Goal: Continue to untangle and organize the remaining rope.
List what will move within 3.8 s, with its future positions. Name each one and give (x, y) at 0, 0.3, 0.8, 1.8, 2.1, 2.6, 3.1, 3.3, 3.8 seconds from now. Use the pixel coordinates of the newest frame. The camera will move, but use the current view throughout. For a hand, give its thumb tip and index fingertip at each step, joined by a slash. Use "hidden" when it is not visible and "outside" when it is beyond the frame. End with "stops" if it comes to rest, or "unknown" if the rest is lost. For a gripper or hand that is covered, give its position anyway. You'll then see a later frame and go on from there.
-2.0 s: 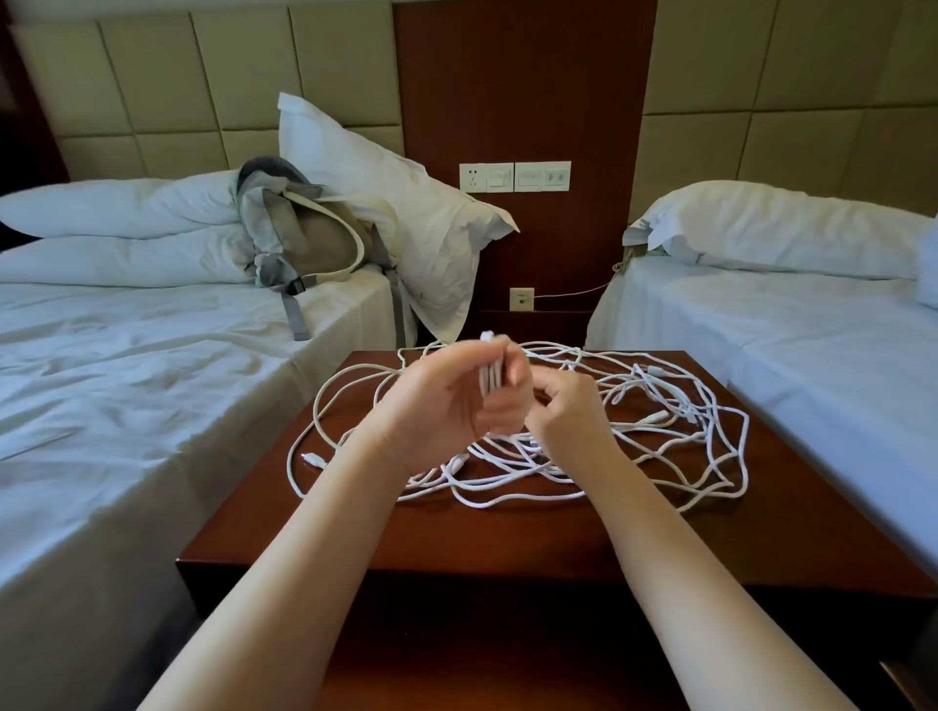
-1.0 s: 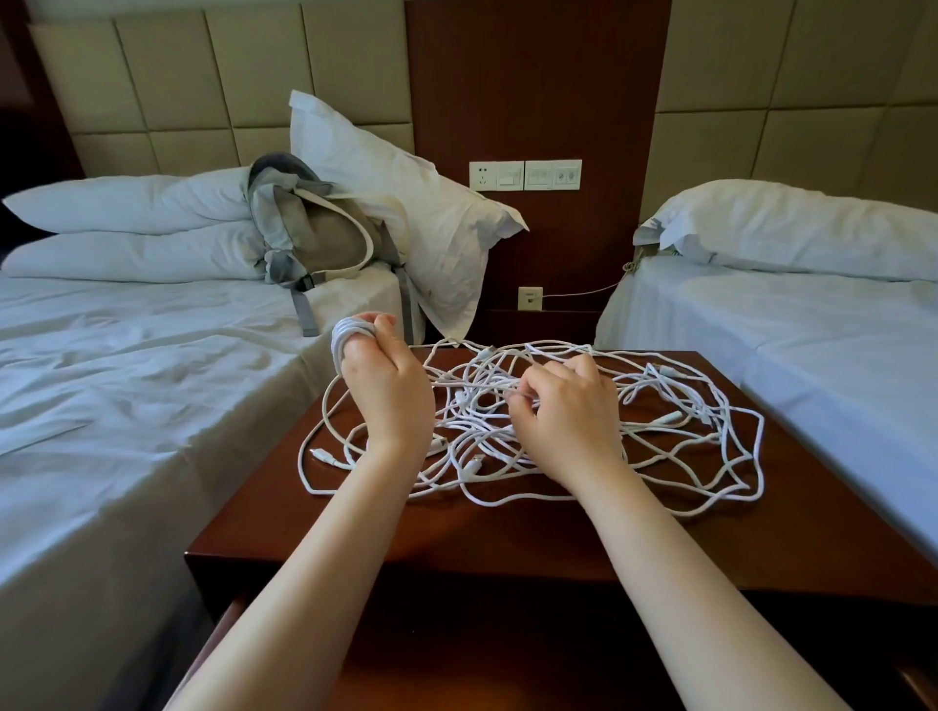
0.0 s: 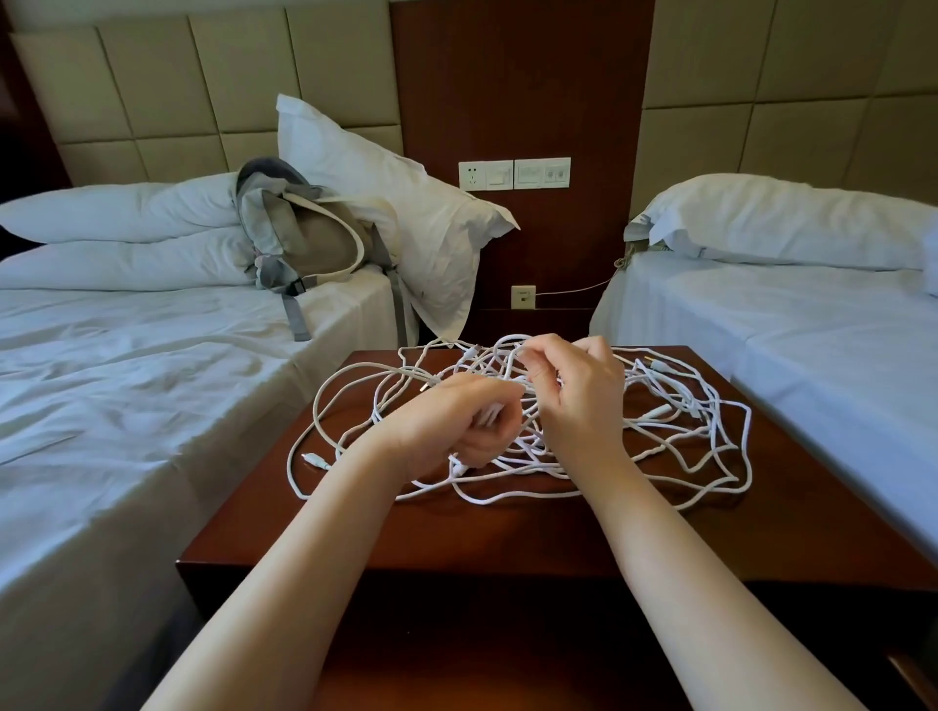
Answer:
white cable: (490, 410) (444, 328) (317, 312) (469, 373) (468, 395) (448, 327) (460, 363) (472, 379) (485, 385)
left hand: (522, 399)/(495, 434) (456, 306)/(436, 348) (326, 297)/(333, 303) (507, 369)/(472, 427) (503, 371)/(468, 423) (461, 295)/(441, 353) (468, 329)/(450, 390) (487, 341)/(464, 402) (496, 383)/(482, 411)
right hand: (527, 345)/(517, 353) (508, 371)/(519, 403) (518, 383)/(517, 400) (572, 327)/(560, 341) (580, 320)/(570, 335) (569, 308)/(556, 306) (531, 310)/(508, 284) (508, 323)/(492, 316) (503, 356)/(468, 356)

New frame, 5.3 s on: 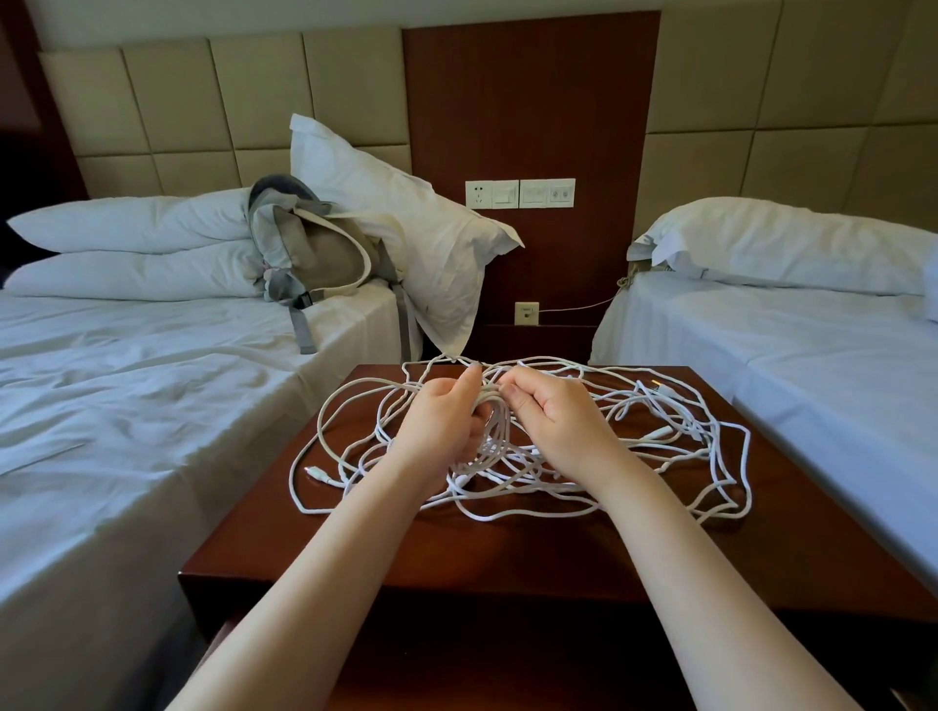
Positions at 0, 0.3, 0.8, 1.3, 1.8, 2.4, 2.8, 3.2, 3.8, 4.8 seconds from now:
white cable: (491, 418) (481, 425) (496, 394) (497, 369) (487, 371) (457, 378) (427, 344) (534, 390) (555, 428) (456, 339)
left hand: (479, 363)/(480, 412) (467, 369)/(474, 397) (475, 337)/(482, 351) (464, 339)/(479, 378) (451, 345)/(462, 393) (424, 344)/(426, 389) (380, 313)/(410, 356) (513, 346)/(529, 392) (551, 403)/(547, 444) (430, 324)/(429, 355)
right hand: (497, 383)/(494, 412) (480, 393)/(491, 425) (508, 357)/(514, 399) (526, 337)/(513, 379) (508, 344)/(501, 384) (481, 362)/(477, 394) (463, 411)/(480, 445) (526, 360)/(528, 385) (547, 321)/(559, 370) (460, 395)/(456, 421)

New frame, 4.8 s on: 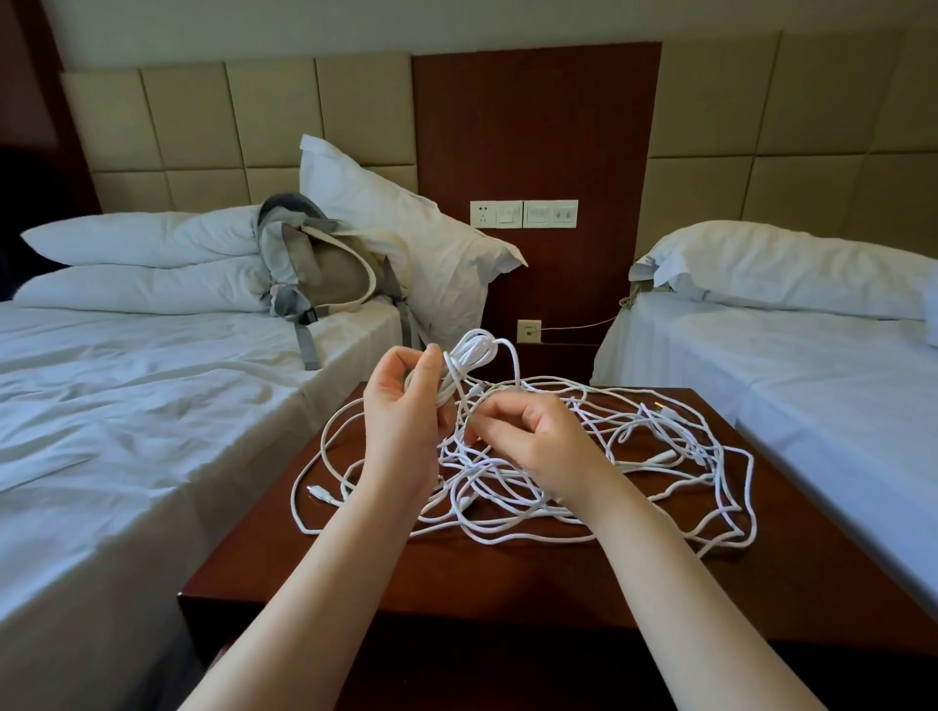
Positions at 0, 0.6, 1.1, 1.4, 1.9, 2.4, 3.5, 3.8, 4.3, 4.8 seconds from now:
white cable: (462, 362) (537, 444) (499, 397) (514, 409) (517, 430) (525, 425) (553, 452) (551, 467) (478, 397) (508, 407)
left hand: (436, 346)/(435, 378) (536, 414)/(537, 435) (480, 377)/(492, 413) (496, 384)/(508, 416) (508, 383)/(512, 434) (508, 392)/(515, 425) (544, 413)/(532, 439) (551, 431)/(534, 449) (448, 370)/(452, 391) (497, 370)/(478, 395)
right hand: (465, 418)/(461, 444) (527, 383)/(529, 411) (525, 391)/(522, 383) (532, 385)/(525, 393) (534, 400)/(522, 414) (537, 377)/(530, 384) (542, 396)/(541, 423) (550, 370)/(556, 407) (479, 413)/(488, 443) (502, 406)/(507, 418)

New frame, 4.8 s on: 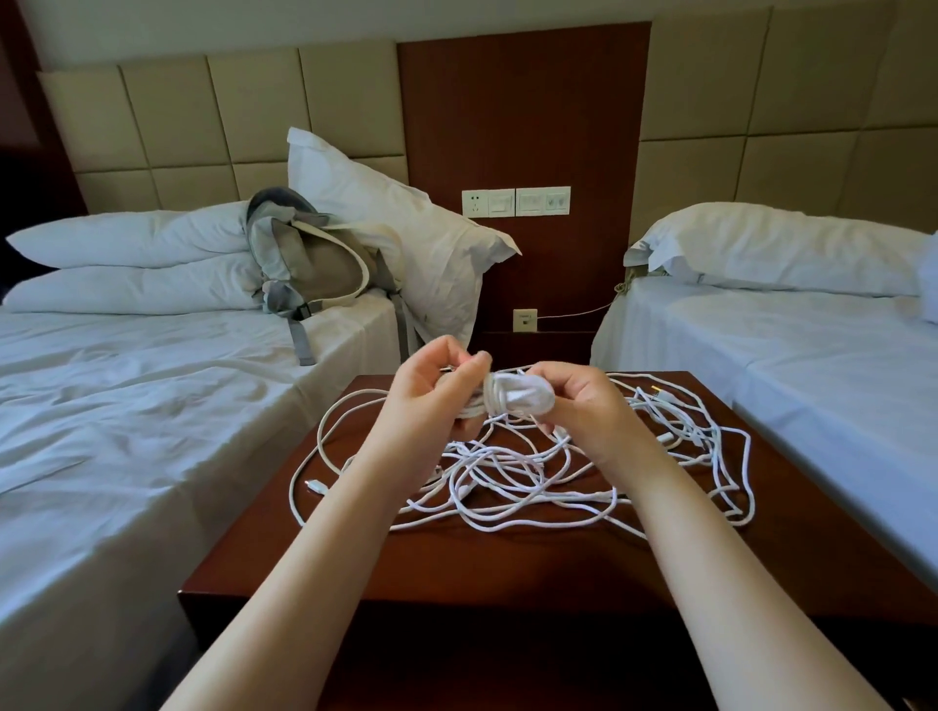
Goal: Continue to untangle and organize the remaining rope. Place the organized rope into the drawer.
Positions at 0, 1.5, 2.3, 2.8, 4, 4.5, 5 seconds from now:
white cable: (503, 393) (526, 453) (511, 399) (507, 393) (350, 513) outside outside
left hand: (490, 357)/(472, 382) (535, 451)/(542, 429) (518, 394)/(522, 385) (513, 385)/(516, 380) (328, 473)/(325, 509) (194, 647)/(176, 671) (226, 697)/outside
right hand: (496, 393)/(502, 405) (540, 429)/(533, 437) (528, 381)/(527, 385) (527, 383)/(525, 382) (358, 533)/(379, 523) outside outside

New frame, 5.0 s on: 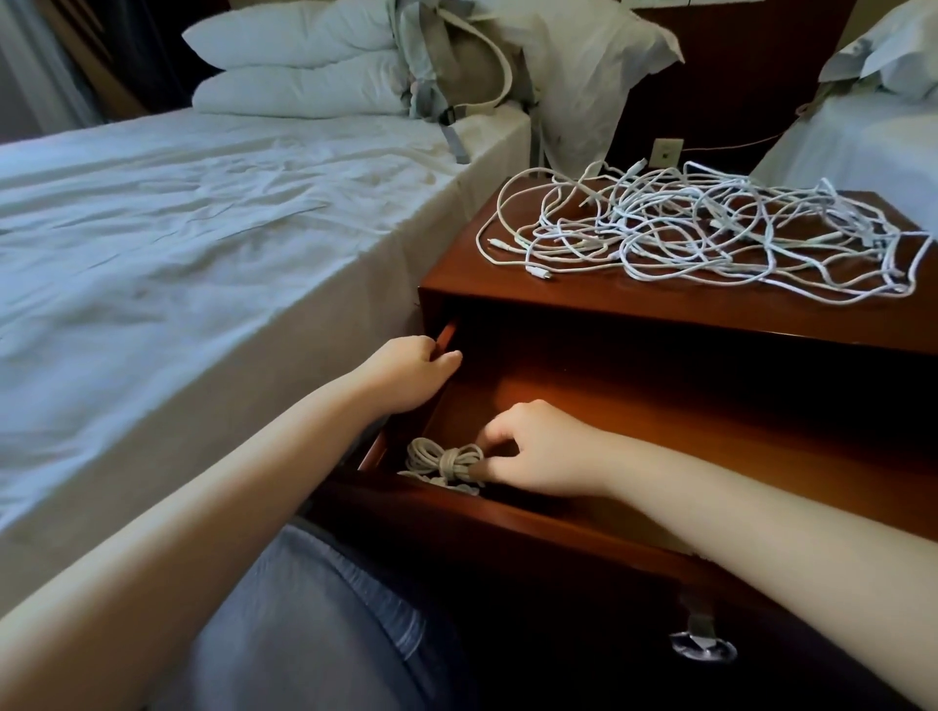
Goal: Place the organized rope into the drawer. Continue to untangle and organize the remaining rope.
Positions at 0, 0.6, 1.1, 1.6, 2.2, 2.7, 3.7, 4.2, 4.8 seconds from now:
white cable: hidden hidden hidden (580, 172) (620, 130) (630, 142) (599, 110) (571, 94) (595, 68)
left hand: (458, 346)/(437, 365) (454, 338)/(432, 360) (548, 190)/(548, 202) (569, 140)/(573, 168) (602, 115)/(598, 134) (555, 188)/(552, 206) (574, 130)/(575, 163) (536, 112)/(547, 145) (573, 81)/(586, 122)
right hand: (459, 461)/(466, 464) (477, 410)/(475, 396) (609, 239)/(598, 235) (579, 215)/(586, 224) (631, 179)/(630, 205) (719, 143)/(689, 159) (572, 239)/(590, 230) (656, 178)/(661, 222) (628, 189)/(668, 170)

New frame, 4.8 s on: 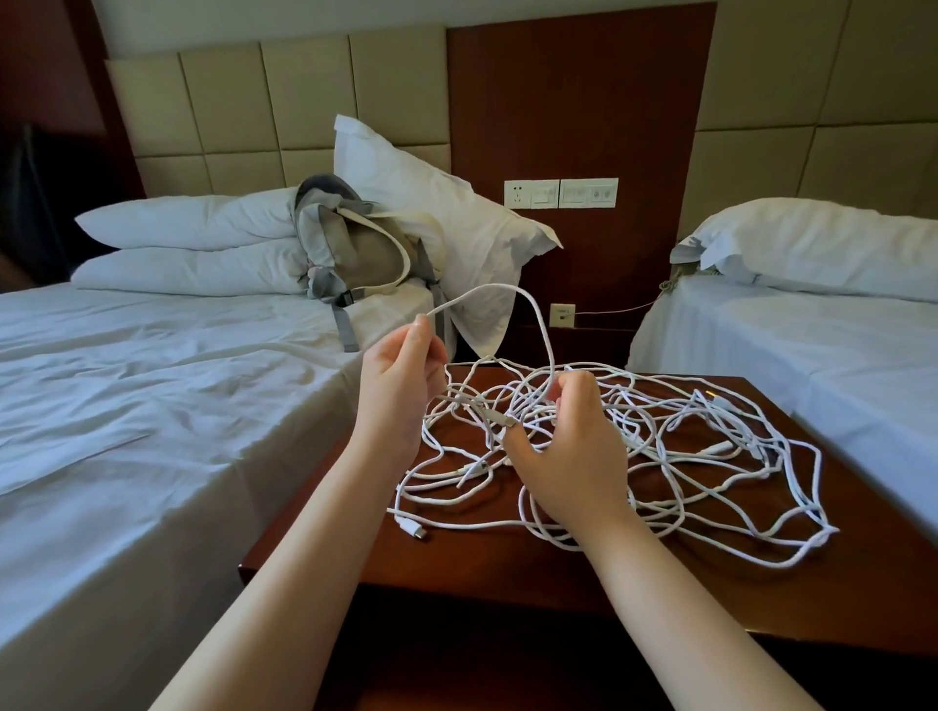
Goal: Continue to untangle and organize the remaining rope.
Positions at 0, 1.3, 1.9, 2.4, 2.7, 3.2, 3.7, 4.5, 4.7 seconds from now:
white cable: (447, 305) (438, 308) (450, 313) (460, 316) (483, 332) (521, 372) (546, 371) (408, 361) (438, 377)
left hand: (425, 317)/(442, 361) (410, 319)/(433, 365) (423, 316)/(441, 364) (481, 325)/(489, 347) (494, 351)/(523, 376) (516, 379)/(513, 408) (547, 380)/(520, 426) (399, 329)/(422, 361) (442, 364)/(450, 397)
right hand: (504, 419)/(542, 401) (479, 435)/(489, 441) (461, 458)/(462, 434) (481, 424)/(484, 450) (496, 410)/(496, 434) (560, 360)/(548, 347) (585, 357)/(571, 353) (507, 422)/(527, 451) (524, 414)/(534, 438)

